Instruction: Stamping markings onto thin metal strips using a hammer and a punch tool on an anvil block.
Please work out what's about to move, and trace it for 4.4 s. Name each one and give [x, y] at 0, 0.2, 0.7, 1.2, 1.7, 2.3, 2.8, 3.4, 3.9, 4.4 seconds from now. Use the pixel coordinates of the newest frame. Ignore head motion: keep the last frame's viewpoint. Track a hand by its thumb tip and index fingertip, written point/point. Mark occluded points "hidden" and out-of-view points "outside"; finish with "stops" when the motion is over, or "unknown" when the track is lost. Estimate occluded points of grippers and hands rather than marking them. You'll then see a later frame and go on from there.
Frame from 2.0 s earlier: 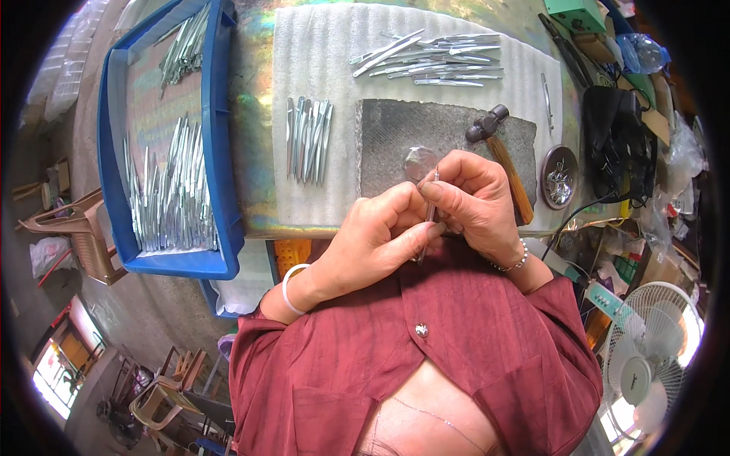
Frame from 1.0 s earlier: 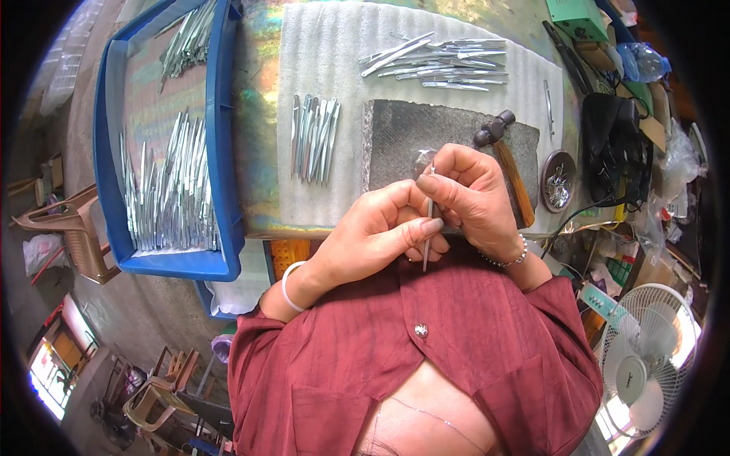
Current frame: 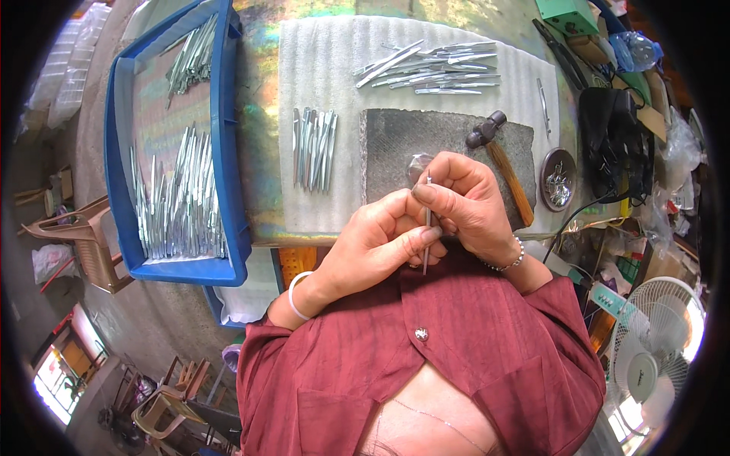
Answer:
ball-peen hammer with wooden handle: [498, 156] [498, 156] [498, 156] [498, 156] [498, 156] [499, 155] [503, 155] [576, 178] [566, 167] [578, 173]
thin silver metal strip: [428, 223] [429, 227] [354, 200] [284, 139] hidden hidden hidden hidden hidden hidden
thin silver metal strip: hidden hidden hidden hidden hidden [385, 59] [388, 49] [396, 156] [392, 190] [381, 169]
left hand: [432, 229]/[437, 225] [433, 234]/[437, 227] [328, 189]/[342, 177] [287, 132]/[279, 120] [299, 136]/[290, 123] [364, 72]/[356, 61] [377, 58]/[364, 56] [382, 161]/[378, 152] [387, 192]/[391, 184] [389, 176]/[394, 168]
right hand: [424, 188]/[427, 193] [426, 192]/[427, 195] [426, 219]/[418, 213] [552, 107]/[559, 99] [545, 113]/[549, 99] [509, 172]/[515, 148] [508, 177]/[513, 152] [563, 182]/[569, 175] [558, 169]/[564, 170] [564, 176]/[565, 180]

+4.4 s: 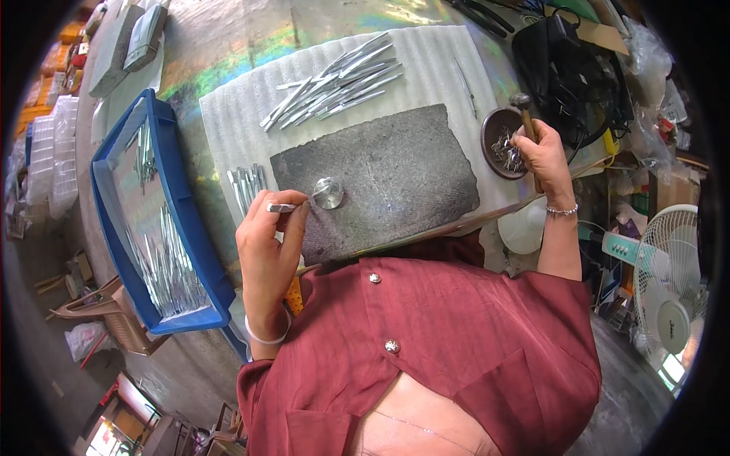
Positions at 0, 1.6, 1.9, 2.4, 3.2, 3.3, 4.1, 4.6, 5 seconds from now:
ball-peen hammer with wooden handle: [529, 128] [373, 165] [373, 166] [364, 176] [382, 154] [382, 154] [383, 151] [400, 223] [386, 226]
thin silver metal strip: [285, 207] [275, 207] [275, 212] [250, 208] [287, 203] [287, 204] [294, 202] [312, 204] [328, 205]
left hand: [302, 208]/[302, 200] [301, 215]/[310, 207] [315, 216]/[318, 207] [282, 210]/[288, 203] [321, 203]/[322, 195] [321, 203]/[322, 196] [323, 202]/[319, 198] [347, 213]/[347, 201] [348, 211]/[343, 206]
right hand: [517, 137]/[520, 140] [337, 227]/[338, 210] [334, 225]/[336, 210] [344, 206]/[333, 175] [369, 179]/[359, 153] [369, 179]/[358, 153] [372, 180]/[358, 150] [351, 243]/[339, 229] [344, 244]/[324, 230]

